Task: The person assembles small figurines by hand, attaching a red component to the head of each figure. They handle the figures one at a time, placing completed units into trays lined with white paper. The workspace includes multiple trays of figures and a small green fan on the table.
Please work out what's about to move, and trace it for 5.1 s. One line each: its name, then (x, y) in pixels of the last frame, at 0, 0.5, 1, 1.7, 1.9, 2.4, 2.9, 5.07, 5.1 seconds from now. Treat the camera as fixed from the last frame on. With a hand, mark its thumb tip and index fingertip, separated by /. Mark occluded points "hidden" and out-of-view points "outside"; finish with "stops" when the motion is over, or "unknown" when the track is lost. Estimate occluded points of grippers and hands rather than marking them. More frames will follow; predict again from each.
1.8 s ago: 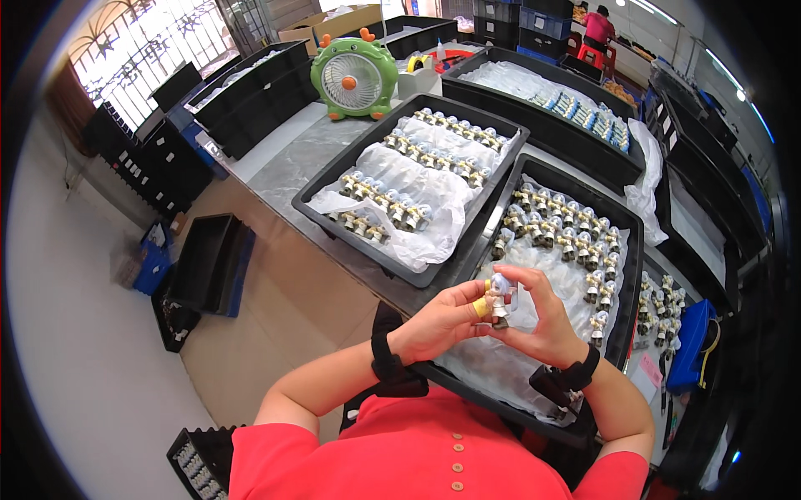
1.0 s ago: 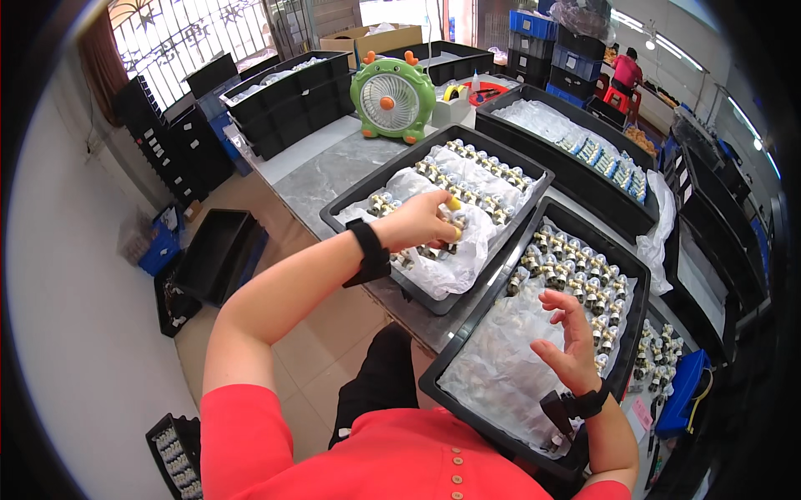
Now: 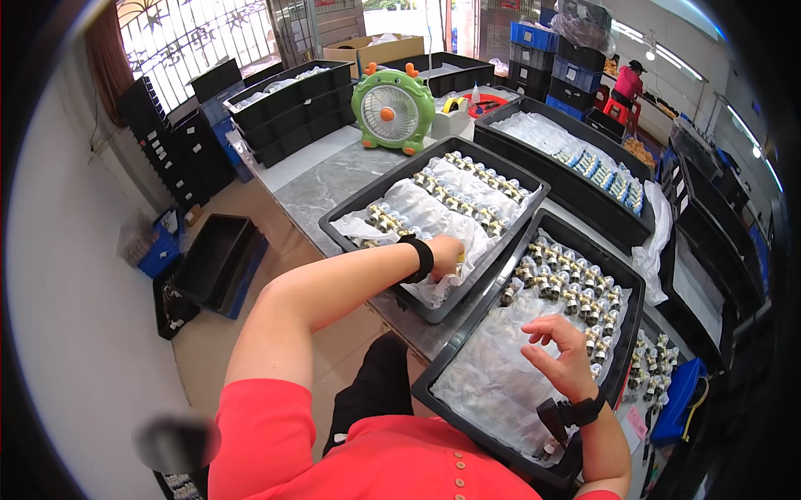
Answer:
left hand: (446, 277)/(455, 260) (448, 250)/(451, 231) (399, 266)/(397, 263) (397, 265)/(392, 252) (392, 248)/(388, 232) (387, 250)/(385, 246) (398, 252)/(396, 245) (364, 242)/(375, 237) (360, 241)/(370, 235)
right hand: (525, 350)/(527, 330) (525, 348)/(525, 331) (522, 347)/(521, 333) (522, 340)/(521, 330) (519, 338)/(519, 327) (515, 340)/(514, 331) (526, 339)/(526, 334) (438, 289)/(445, 281) (435, 296)/(443, 287)

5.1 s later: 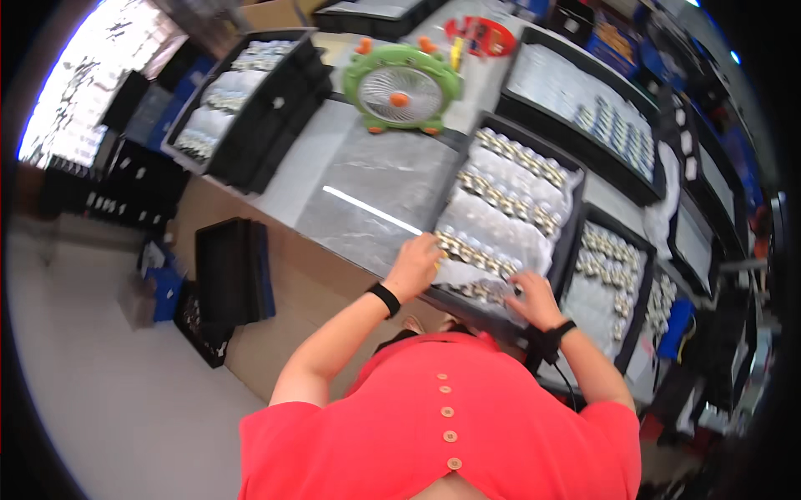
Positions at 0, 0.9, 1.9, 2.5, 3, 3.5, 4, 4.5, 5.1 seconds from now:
left hand: (432, 265)/(441, 257) (208, 176)/(206, 169) (239, 149)/(239, 133) (224, 142)/(226, 140) (222, 161)/(222, 156) (241, 86)/(244, 75) (273, 62)/(286, 52) (279, 65)/(289, 57) (284, 65)/(294, 58)
right hand: (511, 298)/(514, 287) (433, 281)/(435, 274) (433, 271)/(432, 267) (426, 267)/(425, 264) (414, 270)/(414, 263) (425, 273)/(428, 271) (439, 284)/(443, 284) (435, 286)/(442, 287) (357, 156)/(354, 151)

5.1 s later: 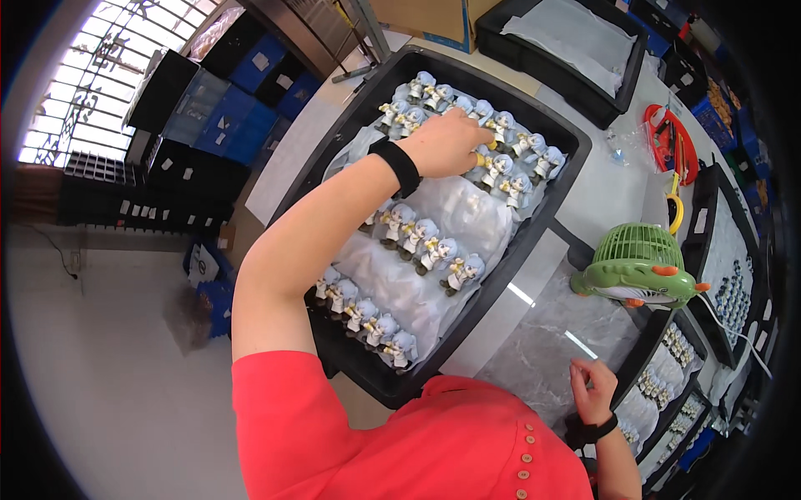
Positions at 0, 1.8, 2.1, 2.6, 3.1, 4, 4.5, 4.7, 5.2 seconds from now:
left hand: (470, 155)/(484, 142) (461, 136)/(470, 133) (478, 143)/(486, 143) (484, 144)/(483, 141) (485, 152)/(488, 148) (485, 150)/(490, 146) (486, 143)/(490, 139) stops
right hand: (574, 369)/(575, 366) (528, 177)/(521, 170) (526, 178)/(527, 178) (526, 179)/(523, 177) (526, 180)/(523, 176) (528, 160)/(519, 154) (531, 166)/(530, 162) (529, 159)/(527, 156) (540, 163)/(539, 159)

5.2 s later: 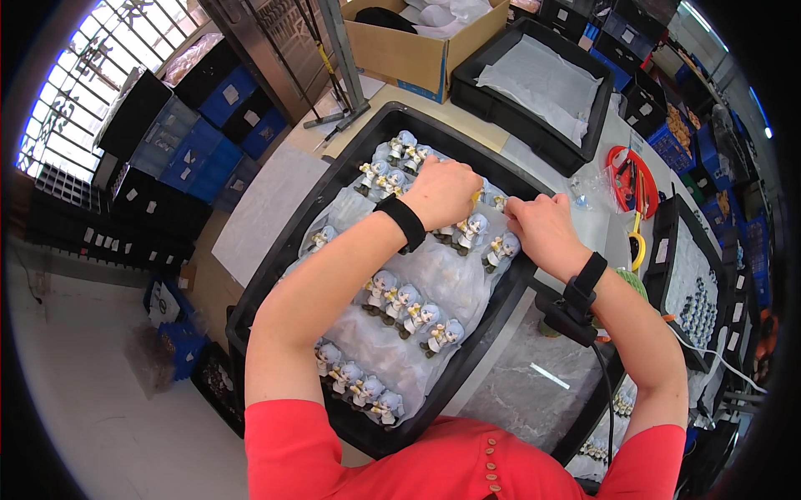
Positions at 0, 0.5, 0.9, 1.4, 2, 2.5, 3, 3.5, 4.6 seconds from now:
left hand: (463, 203)/(466, 197) (490, 247)/(496, 226) (493, 261)/(498, 232) (501, 261)/(495, 236) (468, 221)/(470, 210) (440, 218)/(458, 201) (447, 216)/(459, 197) (451, 226)/(462, 204) (414, 206)/(418, 178)
right hand: (515, 224)/(514, 220) (512, 220)/(510, 219) (516, 224)/(512, 225) (516, 227)/(516, 228) (526, 220)/(519, 218) (478, 241)/(475, 222) (481, 217)/(486, 210) (488, 202)/(489, 196) (443, 205)/(446, 195)

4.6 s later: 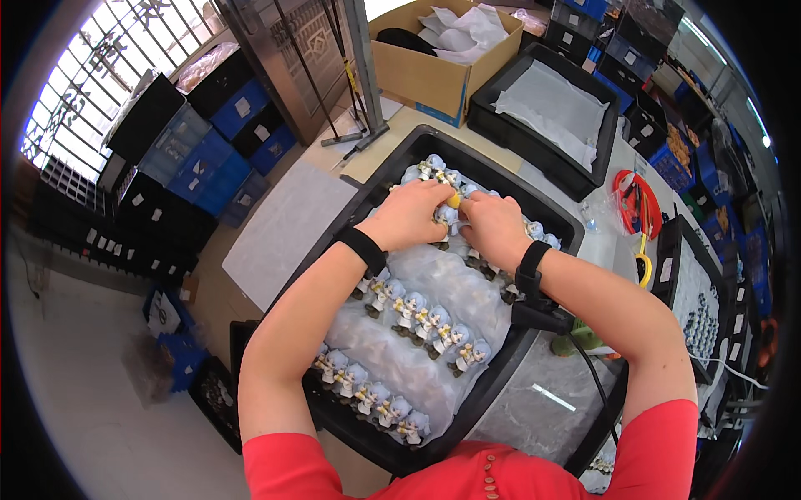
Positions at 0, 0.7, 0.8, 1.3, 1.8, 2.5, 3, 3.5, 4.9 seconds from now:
small white figurine with pale blue hair: hidden hidden hidden (476, 246) (476, 246) (476, 246) (476, 246) (476, 246) (477, 208)
left hand: (441, 229)/(445, 202) (444, 230)/(443, 199) (443, 228)/(443, 198) (443, 231)/(444, 204) (447, 227)/(444, 204) (457, 231)/(452, 204) (458, 218)/(445, 203) (470, 234)/(467, 205) (443, 225)/(454, 201)
right hand: (466, 229)/(469, 219) (469, 219)/(468, 212) (468, 218)/(467, 211) (469, 217)/(472, 213) (465, 213)/(470, 208) (472, 215)/(478, 205) (471, 216)/(479, 206) (473, 213)/(478, 204) (472, 229)/(474, 196)

